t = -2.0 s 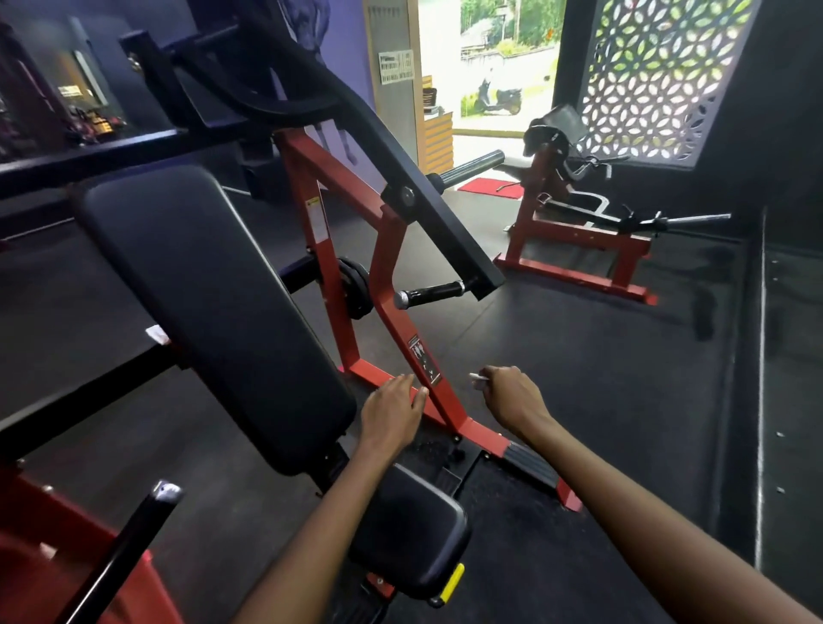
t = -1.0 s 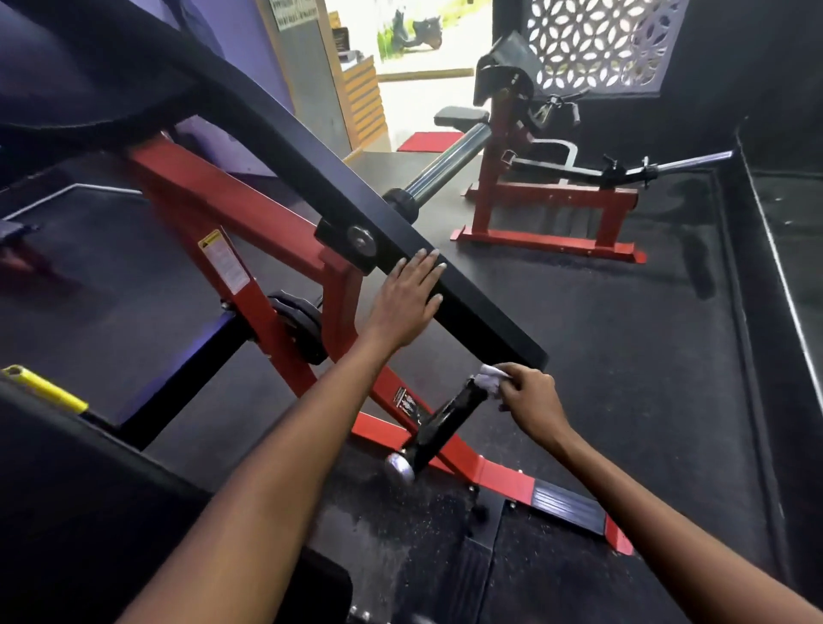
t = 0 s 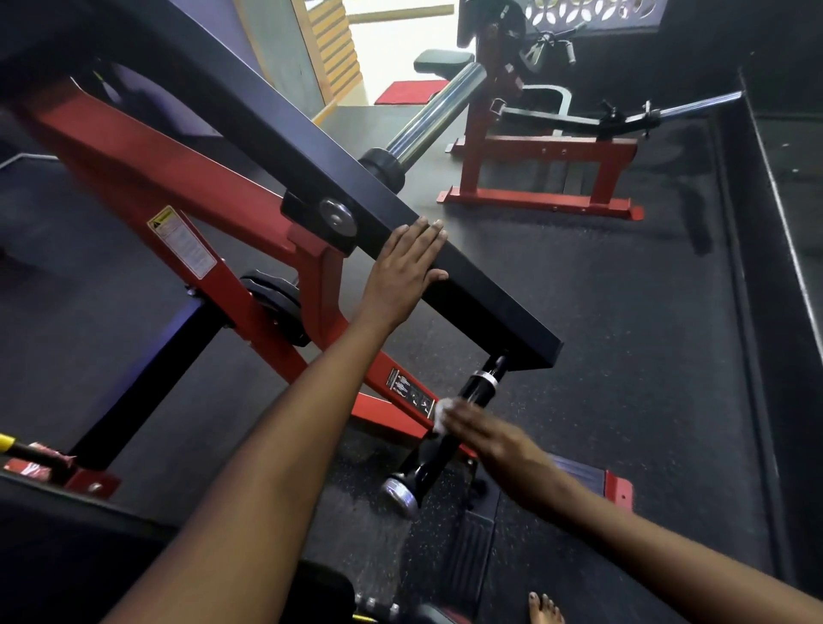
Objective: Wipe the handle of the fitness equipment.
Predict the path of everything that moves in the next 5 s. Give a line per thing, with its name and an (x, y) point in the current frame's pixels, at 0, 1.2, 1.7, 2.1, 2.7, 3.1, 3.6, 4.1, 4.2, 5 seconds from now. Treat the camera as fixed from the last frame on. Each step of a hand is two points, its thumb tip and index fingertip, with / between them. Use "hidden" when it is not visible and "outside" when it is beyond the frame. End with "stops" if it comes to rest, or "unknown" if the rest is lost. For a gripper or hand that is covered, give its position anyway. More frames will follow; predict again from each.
small white wipe: (442, 414) (430, 418) (470, 381) (468, 386) (410, 451) (402, 469) (481, 390) (499, 399) (489, 454) (479, 431)
right hand: (474, 434)/(443, 414) (444, 415)/(434, 412) (491, 409)/(462, 387) (474, 415)/(454, 398) (432, 443)/(414, 435) (441, 495)/(410, 473) (499, 416)/(477, 386) (496, 433)/(488, 414) (485, 442)/(472, 449) (478, 418)/(458, 400)

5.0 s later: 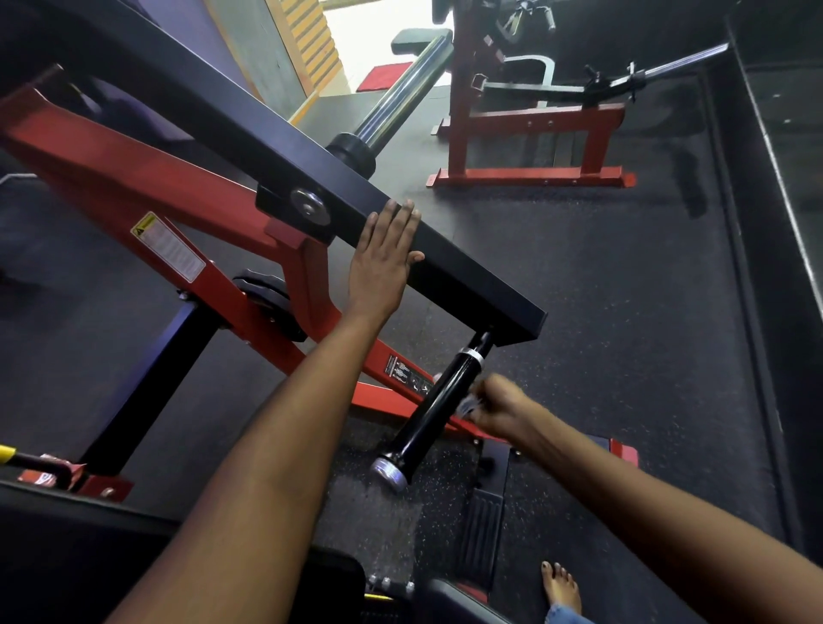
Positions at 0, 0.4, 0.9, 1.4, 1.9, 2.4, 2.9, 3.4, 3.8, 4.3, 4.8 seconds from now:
small white wipe: (468, 405) (467, 407) (461, 412) (444, 435) (452, 355) (440, 374) (425, 411) (406, 455) (416, 483) (446, 442) (468, 397)
left hand: (416, 249)/(406, 213) (419, 245)/(407, 210) (407, 231)/(397, 199) stops
right hand: (467, 393)/(445, 377) (468, 402)/(455, 387) (453, 422)/(443, 412) (449, 424)/(442, 432) (463, 374)/(452, 362) (459, 393)/(436, 374) (410, 407)/(420, 412) (448, 478)/(412, 460) (404, 466)/(384, 449) (454, 428)/(452, 413) (462, 392)/(460, 372)

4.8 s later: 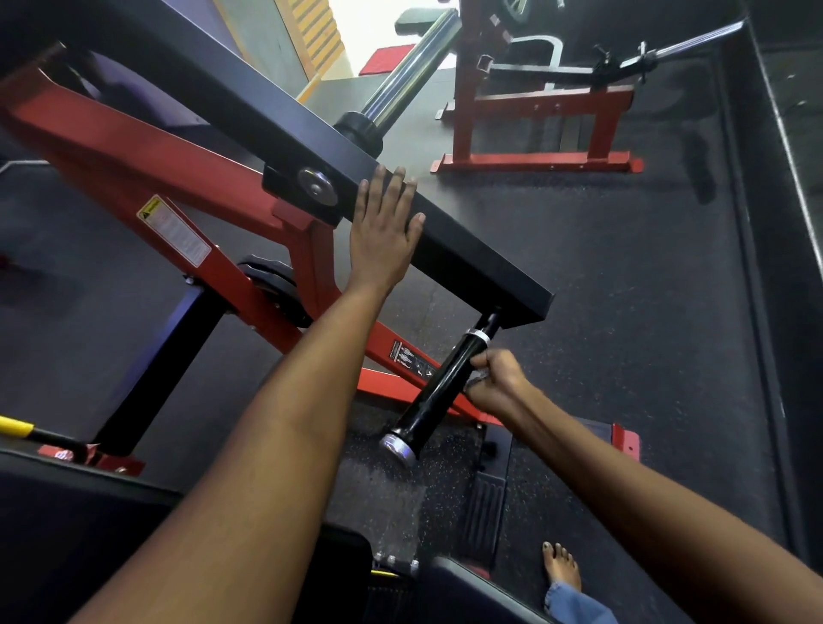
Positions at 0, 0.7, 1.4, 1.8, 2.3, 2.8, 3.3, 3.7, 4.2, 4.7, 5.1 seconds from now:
small white wipe: (477, 376) (460, 353) (465, 346) (468, 343) (481, 336) (501, 364) (490, 356) (480, 372) (432, 447) (436, 392) (419, 388)
right hand: (471, 370)/(469, 351) (480, 394)/(445, 357) (397, 418)/(395, 416) (504, 363)/(468, 335) (496, 342)/(479, 325) (503, 362)/(489, 357) (490, 349)/(476, 327) (478, 372)/(461, 349) (428, 429)/(414, 419) (468, 429)/(433, 393) (445, 417)/(416, 400)

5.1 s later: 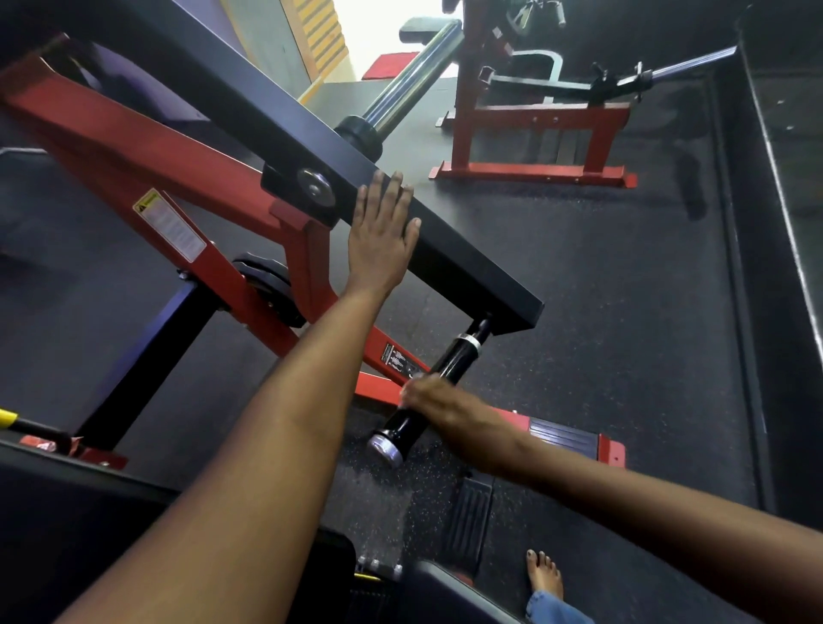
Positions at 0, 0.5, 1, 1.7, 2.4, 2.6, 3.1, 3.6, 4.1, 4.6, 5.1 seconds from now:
small white wipe: (409, 390) (454, 384) (490, 379) (425, 440) (624, 344) (743, 345) outside outside outside (677, 7) outside
left hand: (411, 217)/(402, 186) (411, 215)/(403, 183) (410, 216)/(401, 184) (411, 221)/(402, 190) (521, 311)/(506, 294) (617, 328)/(585, 314) outside/(815, 393) outside (782, 75)/(740, 87) (636, 27)/(612, 47) outside/(492, 17)
right hand: (433, 420)/(406, 402) (383, 425)/(381, 427) (485, 380)/(474, 363) (417, 432)/(401, 425) (661, 350)/(661, 351) (788, 347)/(789, 336) outside outside outside outside outside

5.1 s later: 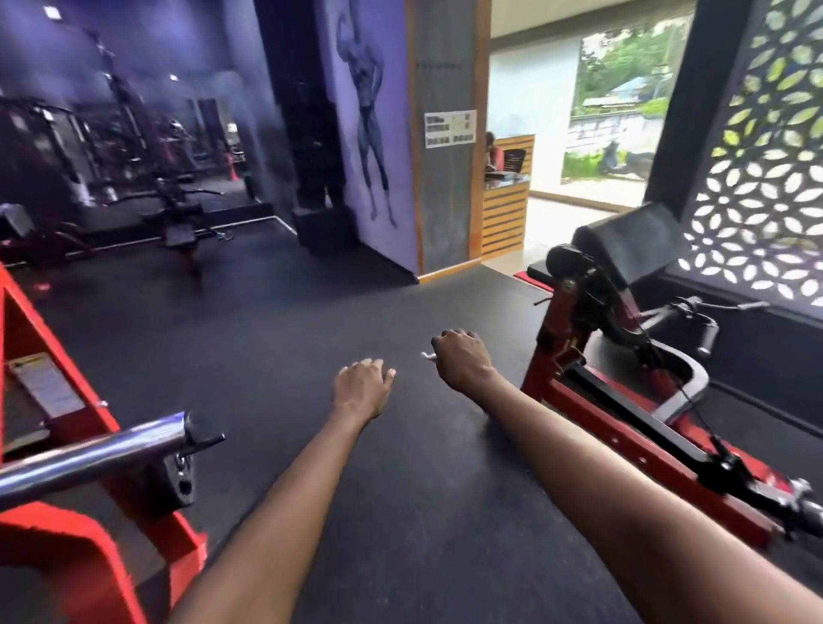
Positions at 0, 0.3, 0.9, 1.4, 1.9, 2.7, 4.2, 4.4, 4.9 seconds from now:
small white wipe: (428, 356) (394, 302) (319, 258) (233, 243) (134, 250) outside outside outside outside
left hand: (392, 370)/(378, 375) (365, 307)/(355, 316) (295, 266)/(289, 278) (214, 250)/(209, 260) (122, 258)/(115, 269) outside outside outside outside
right hand: (438, 353)/(438, 350) (394, 294)/(398, 293) (317, 251)/(320, 253) (232, 238)/(234, 241) (137, 244)/(134, 247) outside outside outside outside

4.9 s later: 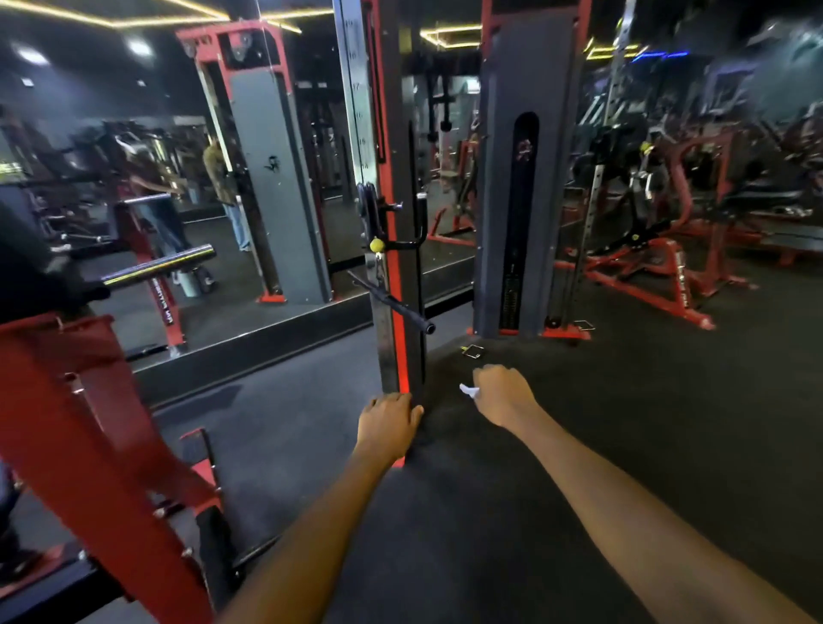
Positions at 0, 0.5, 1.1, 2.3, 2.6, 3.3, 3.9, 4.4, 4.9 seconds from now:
small white wipe: (469, 390) (430, 313) (384, 283) (353, 264) (360, 267) (370, 276) (349, 289) (333, 284) (357, 288)
left hand: (417, 402)/(409, 402) (403, 329)/(394, 328) (365, 297)/(354, 296) (333, 277)/(334, 268) (340, 269)/(348, 267) (334, 286)/(350, 283) (329, 299)/(344, 291) (328, 296)/(341, 287) (328, 292)/(343, 286)
right hand: (477, 382)/(477, 377) (432, 305)/(437, 304) (385, 279)/(390, 282) (357, 262)/(359, 263) (364, 266)/(366, 266) (367, 277)/(372, 275) (340, 297)/(348, 291) (330, 292)/(336, 287) (353, 299)/(358, 286)

